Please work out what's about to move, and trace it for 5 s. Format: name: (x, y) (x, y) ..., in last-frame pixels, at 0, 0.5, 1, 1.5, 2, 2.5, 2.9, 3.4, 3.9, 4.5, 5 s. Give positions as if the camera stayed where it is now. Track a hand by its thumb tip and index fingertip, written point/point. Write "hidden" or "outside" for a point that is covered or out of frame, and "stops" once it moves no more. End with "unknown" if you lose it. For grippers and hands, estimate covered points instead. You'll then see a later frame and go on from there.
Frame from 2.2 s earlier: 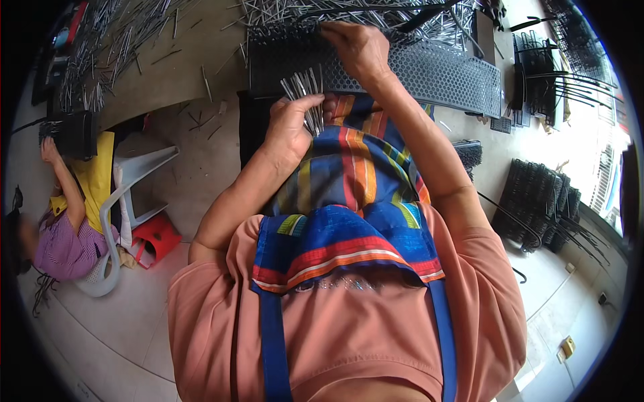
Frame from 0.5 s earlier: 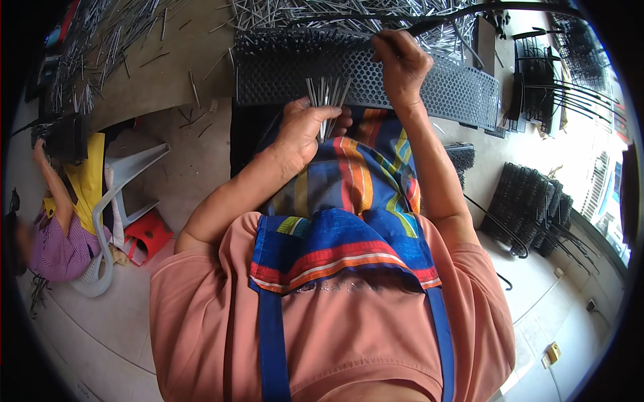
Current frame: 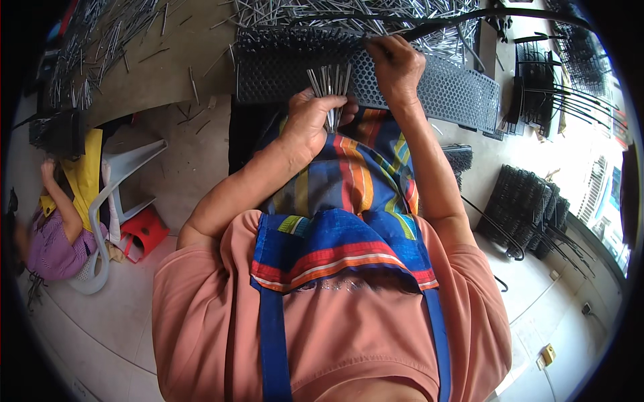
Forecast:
small bundle of thin metal rods: (331, 94) (332, 96) (337, 94) (345, 94) (341, 107) (342, 110) (343, 99) (343, 94) (341, 93) (350, 90) (351, 98)
left hand: (343, 100)/(344, 89) (345, 102)/(345, 90) (354, 97)/(356, 89) (361, 93)/(364, 92) (350, 106)/(354, 105) (353, 115)/(358, 107) (354, 103)/(357, 96) (353, 98)/(354, 91) (353, 96)/(353, 88) (362, 90)/(368, 86) (361, 102)/(363, 95)
right hand: (371, 46)/(374, 41) (363, 45)/(362, 35) (368, 71)/(366, 72) (377, 68)/(376, 72) (412, 51)/(412, 48) (385, 50)/(389, 45) (381, 44)/(384, 39) (383, 43)/(387, 37) (375, 44)/(376, 37) (392, 65)/(391, 66) (405, 49)/(407, 43)

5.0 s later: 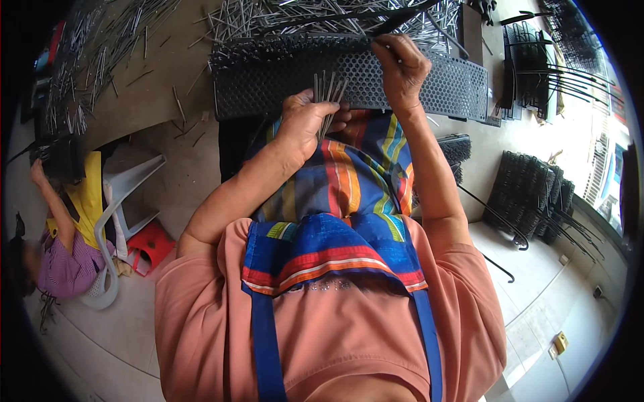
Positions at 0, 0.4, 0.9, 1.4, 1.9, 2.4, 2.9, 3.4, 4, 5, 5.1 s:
small bundle of thin metal rods: (327, 102) (329, 99) (334, 98) (335, 107) (334, 101) (337, 110) (300, 106) (301, 110) (298, 103) hidden hidden
left hand: (337, 104)/(339, 97) (339, 100)/(341, 94) (350, 99)/(355, 91) (345, 107)/(350, 99) (343, 103)/(349, 95) (343, 110)/(355, 111) (304, 108)/(312, 99) (305, 111)/(311, 102) (300, 101)/(305, 94) (307, 94)/(315, 88) (306, 94)/(315, 88)
right hand: (377, 45)/(378, 38) (373, 43)/(374, 36) (349, 84)/(348, 83) (388, 50)/(391, 47) (380, 45)/(382, 39) (345, 92)/(355, 99) (327, 43)/(330, 39) (315, 48)/(315, 40) (304, 44)/(305, 37) (344, 41)/(346, 37) (343, 42)/(345, 38)

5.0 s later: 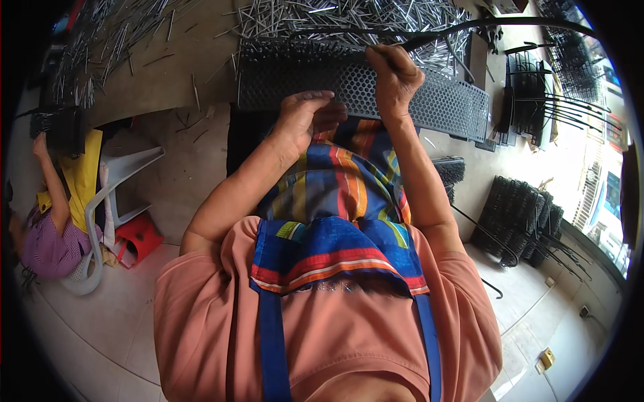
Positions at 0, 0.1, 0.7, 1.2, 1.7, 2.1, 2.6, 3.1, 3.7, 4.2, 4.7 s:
left hand: (326, 99)/(334, 94) (326, 99)/(334, 95) (327, 100)/(334, 94) (309, 50)/(321, 41) (367, 40)/(401, 4) (389, 22)/outside (374, 15)/(397, 4) outside outside outside outside
right hand: (370, 54)/(372, 51) (369, 55)/(371, 52) (353, 56)/(357, 51) (370, 87)/(375, 84) (472, 78)/(472, 75) (461, 62)/(461, 57) (450, 79)/(452, 73) (398, 75)/(401, 68) outside outside outside

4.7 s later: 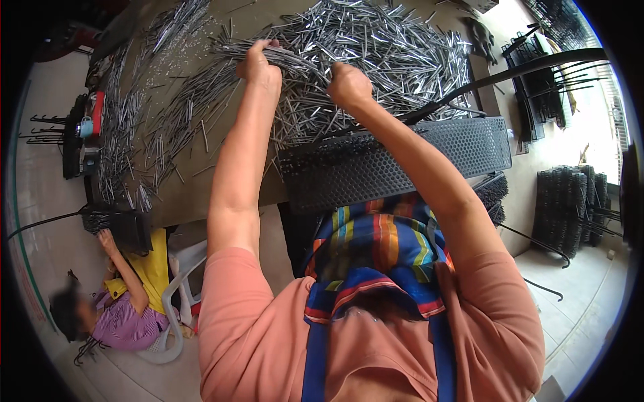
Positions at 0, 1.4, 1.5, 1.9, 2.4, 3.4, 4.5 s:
thick bundle of thin metal rods: (277, 57) (245, 136) (245, 136) (289, 187) (341, 225) (363, 221) (362, 213)
left hand: (267, 41)/(255, 43) (263, 133)/(258, 127) (257, 135)/(253, 132) (303, 194)/(300, 167) (356, 234)/(356, 219) (376, 224)/(376, 217) (374, 216)/(373, 209)
right hand: (332, 83)/(337, 78) (319, 54)/(328, 40) (328, 66)/(343, 42) (303, 145)/(297, 118) (359, 197)/(355, 191) (407, 165)/(403, 166) (385, 143)/(388, 137)

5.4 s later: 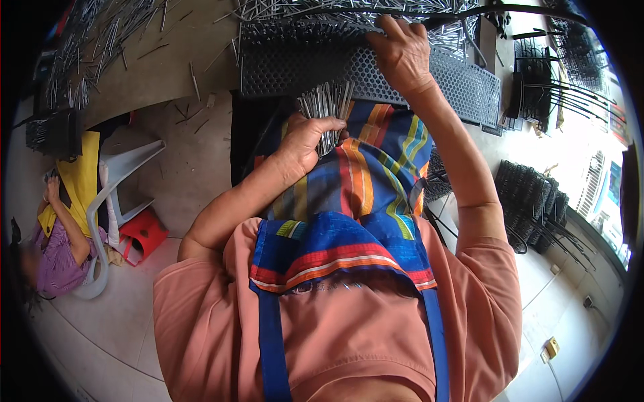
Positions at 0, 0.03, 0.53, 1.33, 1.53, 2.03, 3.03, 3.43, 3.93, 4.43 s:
thick bundle of thin metal rods: (327, 116) (327, 116) (326, 116) (327, 113) (324, 110) (325, 113) (317, 114) (308, 114) (316, 114) (318, 112)
left hand: (341, 124)/(340, 115) (342, 124)/(341, 115) (341, 124)/(340, 114) (342, 123)/(340, 110) (341, 118)/(338, 106) (340, 120)/(338, 109) (337, 121)/(336, 106) (327, 120)/(327, 111) (334, 119)/(331, 113) (334, 121)/(334, 114)
right hand: (382, 47)/(371, 38) (382, 47)/(371, 38) (383, 44)/(381, 40) (381, 38)/(386, 32) (386, 38)/(393, 34) (377, 39)/(379, 32) (355, 82)/(355, 84) (374, 46)/(372, 41) (363, 46)/(362, 40) (345, 38)/(345, 30)

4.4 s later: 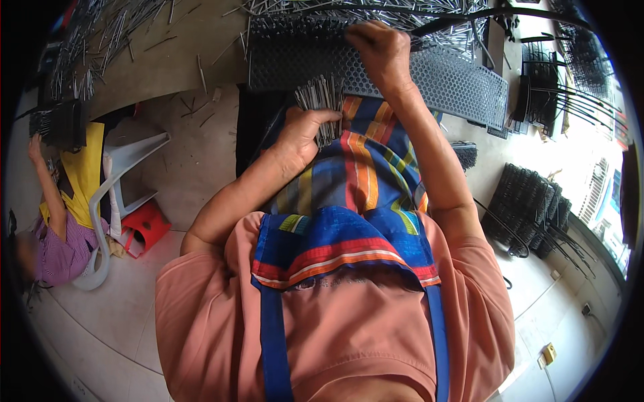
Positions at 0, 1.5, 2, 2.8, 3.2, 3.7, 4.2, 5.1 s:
thick bundle of thin metal rods: (324, 109) (322, 109) (317, 110) (309, 112) (271, 115) (269, 112) (269, 110) (262, 110)
left hand: (340, 117)/(340, 110) (337, 115)/(337, 113) (332, 116)/(332, 115) (326, 118)/(329, 106) (288, 122)/(288, 107) (283, 116)/(284, 105) stops
right hand: (353, 34)/(352, 27) (397, 40)/(396, 36) (379, 43)/(381, 38) (335, 82)/(339, 84) (300, 39)/(299, 37) (272, 41)/(269, 34) (259, 39)/(261, 31) (290, 59)/(292, 60)

